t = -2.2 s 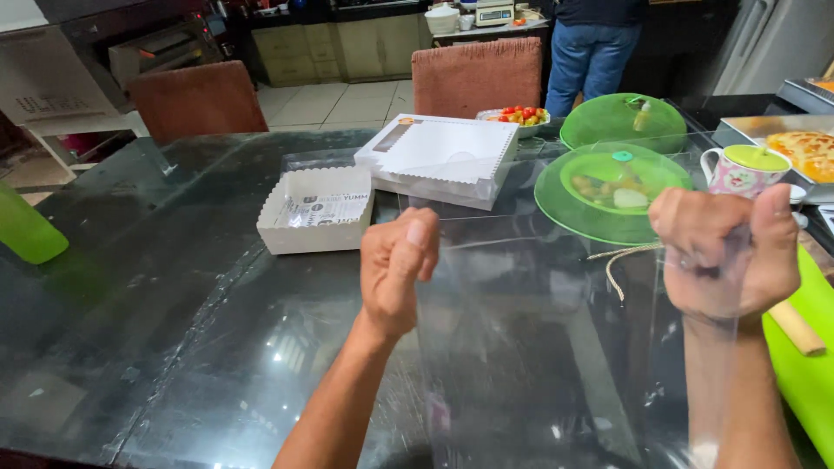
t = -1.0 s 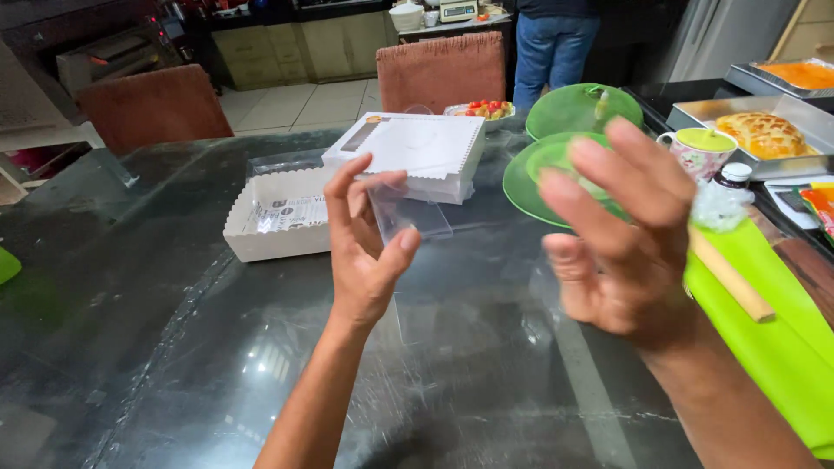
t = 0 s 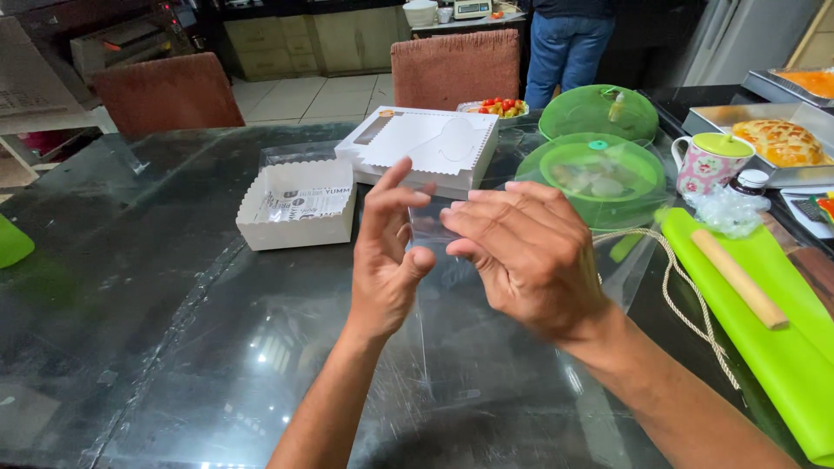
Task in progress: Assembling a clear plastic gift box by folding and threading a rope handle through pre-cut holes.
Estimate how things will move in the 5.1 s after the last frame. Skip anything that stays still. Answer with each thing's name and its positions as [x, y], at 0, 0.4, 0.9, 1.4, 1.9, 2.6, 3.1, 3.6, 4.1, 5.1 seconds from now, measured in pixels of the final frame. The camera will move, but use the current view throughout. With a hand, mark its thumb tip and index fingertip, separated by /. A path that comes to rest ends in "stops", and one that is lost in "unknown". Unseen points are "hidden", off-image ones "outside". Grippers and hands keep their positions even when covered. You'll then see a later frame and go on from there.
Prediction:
clear plastic gift box: [508, 306] [509, 299] [515, 302] [517, 302] [519, 287] [491, 318] [480, 310] [484, 309] [488, 318] [457, 328]
left hand: [428, 255]/[427, 210] [436, 241]/[424, 236] [448, 245]/[441, 238] [427, 246]/[420, 237] [436, 359]/[356, 272] [452, 412]/[437, 329] [463, 405]/[448, 335] [448, 388]/[448, 348] [455, 402]/[453, 375] [409, 399]/[414, 381]
right hand: [450, 244]/[449, 213] [499, 228]/[492, 202] [539, 237]/[536, 213] [611, 232]/[614, 209] [680, 302]/[666, 211] [592, 361]/[565, 313] [512, 409]/[514, 330] [484, 388]/[480, 348] [478, 394]/[471, 373] [519, 406]/[514, 372]

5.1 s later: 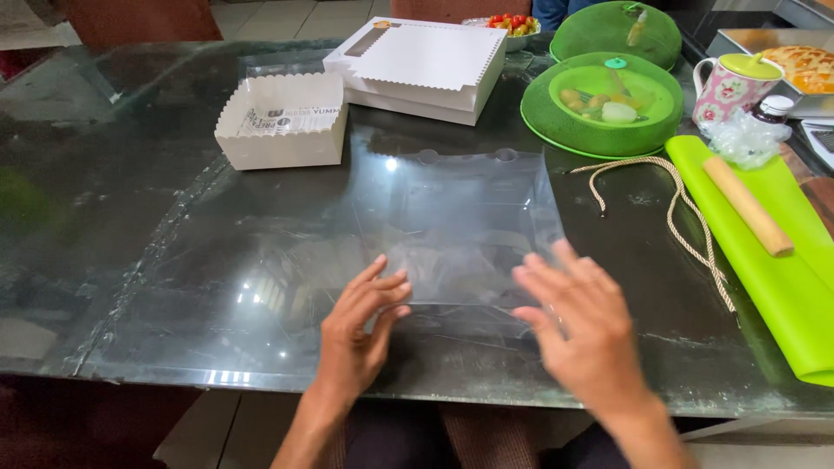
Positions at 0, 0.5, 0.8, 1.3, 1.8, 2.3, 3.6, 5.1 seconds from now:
clear plastic gift box: [456, 237] [475, 234] [481, 231] [470, 234] [477, 219] [526, 176] [552, 149] [512, 159]
left hand: [405, 306]/[411, 288] [475, 311]/[473, 281] [475, 304]/[473, 278] [402, 306]/[389, 266] [423, 294]/[402, 238] [484, 244]/[422, 145] [507, 220]/[480, 165] [464, 160]/[461, 162]
right hand: [514, 312]/[512, 278] [530, 300]/[528, 281] [509, 298]/[507, 288] [574, 300]/[579, 272] [538, 311]/[546, 245] [527, 227]/[545, 158] [536, 150]/[531, 142] [486, 161]/[489, 130]

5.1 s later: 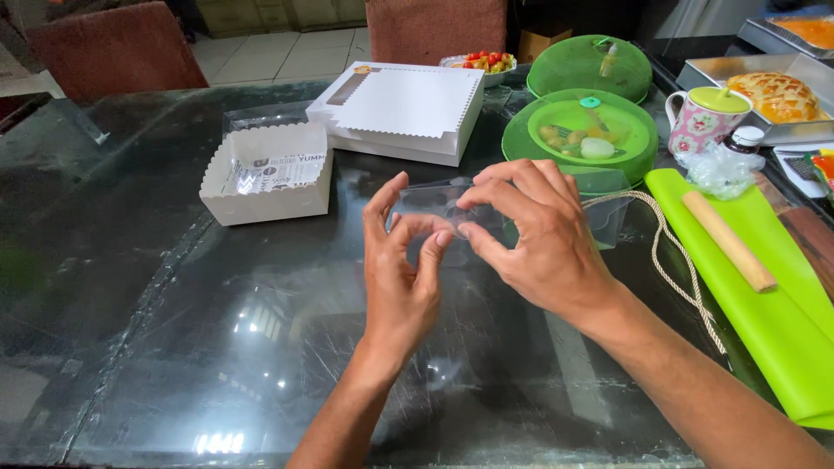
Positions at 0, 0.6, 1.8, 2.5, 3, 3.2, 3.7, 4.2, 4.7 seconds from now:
clear plastic gift box: [495, 228] [503, 226] [481, 223] [484, 219] [483, 219] [483, 220] [512, 223] [531, 220] [535, 222]
left hand: [445, 231]/[442, 232] [445, 230]/[444, 230] [506, 248]/[495, 225] [528, 237]/[524, 228] [525, 246]/[523, 236] [524, 246]/[524, 242] [466, 293]/[404, 180] [488, 278]/[469, 223] [497, 285]/[497, 243]
right hand: [468, 232]/[468, 204] [485, 247]/[487, 200] [546, 230]/[558, 221] [549, 228]/[559, 215] [551, 236]/[557, 224] [551, 235]/[556, 224] [613, 222]/[624, 205] [578, 201]/[585, 176] [532, 215]/[526, 170]

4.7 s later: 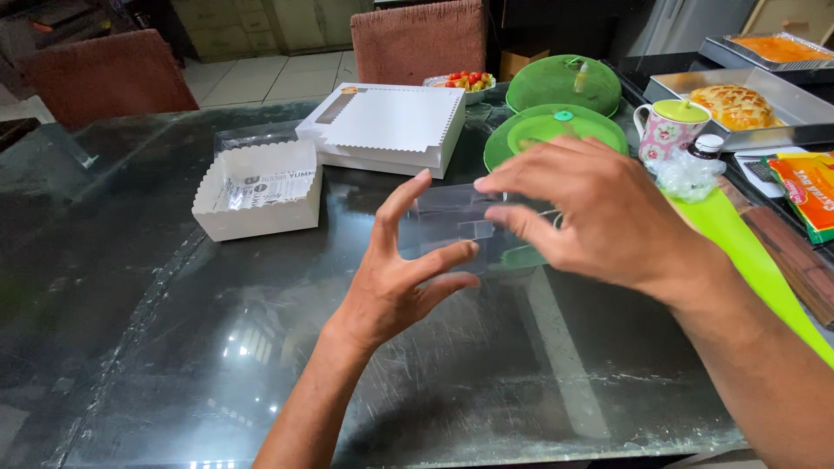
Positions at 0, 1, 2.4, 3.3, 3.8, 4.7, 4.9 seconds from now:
clear plastic gift box: [502, 228] [468, 220] [496, 219] [496, 226] [506, 229] [516, 233] [533, 244]
left hand: [473, 289]/[469, 249] [434, 273]/[411, 230] [459, 270]/[410, 220] [454, 278]/[448, 226] [456, 278]/[450, 232] [476, 283]/[426, 197] [482, 302]/[453, 215]
right hand: [497, 221]/[490, 181] [482, 223]/[475, 175] [462, 223]/[459, 213] [471, 230]/[454, 214] [464, 244]/[450, 194] [480, 244]/[462, 190] [485, 250]/[473, 174]

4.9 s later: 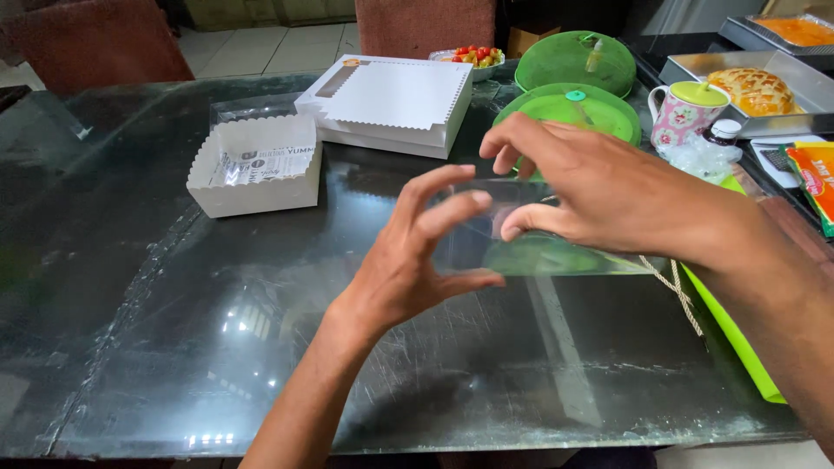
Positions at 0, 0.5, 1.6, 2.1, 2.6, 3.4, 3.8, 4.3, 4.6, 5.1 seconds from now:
clear plastic gift box: [554, 228] [468, 209] [459, 194] [458, 197] [459, 199] [456, 200] [462, 206] [468, 207] [472, 210] [445, 266]
left hand: [495, 287]/[470, 195] [424, 266]/[399, 186] [453, 248]/[529, 203] [454, 245]/[527, 204] [456, 240]/[529, 206] [447, 256]/[515, 196] [453, 262]/[519, 205] [458, 255]/[494, 196] [458, 254]/[500, 201] [370, 316]/[392, 239]
right hand: [502, 233]/[491, 151] [556, 262]/[545, 129] [547, 199]/[536, 167] [540, 200]/[541, 181] [550, 188]/[538, 180] [540, 204]/[521, 180] [527, 221]/[491, 133] [536, 211]/[495, 141] [534, 217]/[499, 150] [609, 191]/[574, 183]

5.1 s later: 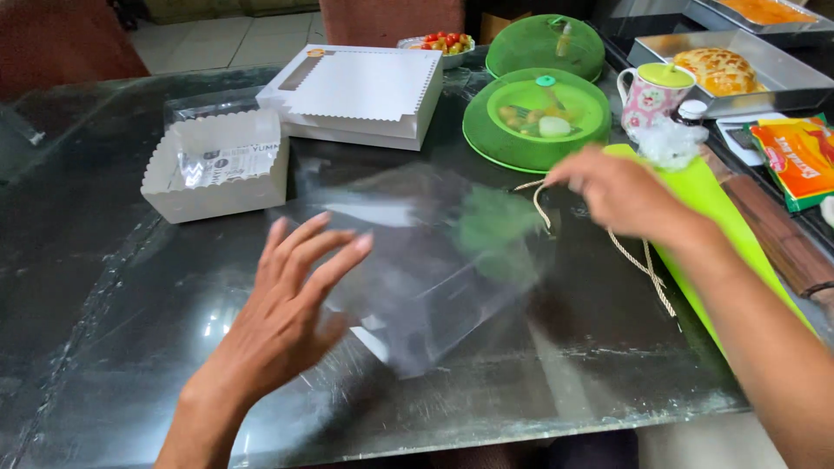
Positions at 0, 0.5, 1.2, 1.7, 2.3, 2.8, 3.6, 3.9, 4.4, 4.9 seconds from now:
clear plastic gift box: [424, 267] [425, 266] [393, 259] [423, 273] [390, 265] [393, 260] [421, 260] [422, 266] [413, 275] [402, 283]
beige twisted rope handle: [623, 248] [605, 204] [660, 199] [665, 213] [645, 201] [655, 203] [663, 241] [668, 243] [654, 245] [651, 234]
left hand: [349, 321]/[366, 243] [339, 327]/[334, 282] [441, 350]/[401, 301] [326, 340]/[343, 294] [428, 428]/[439, 398] [467, 269]/[449, 229] [436, 300]/[461, 258] [451, 303]/[470, 262] [460, 277]/[466, 270] [463, 271]/[467, 290]
right hand: [592, 181]/[556, 173] [544, 224]/[543, 220] [537, 217]/[537, 213] [551, 204]/[549, 204] [498, 254]/[496, 254] [484, 264]/[483, 257] [490, 246]/[492, 243] [500, 252]/[497, 247] [496, 280]/[493, 275] [506, 294]/[494, 273]

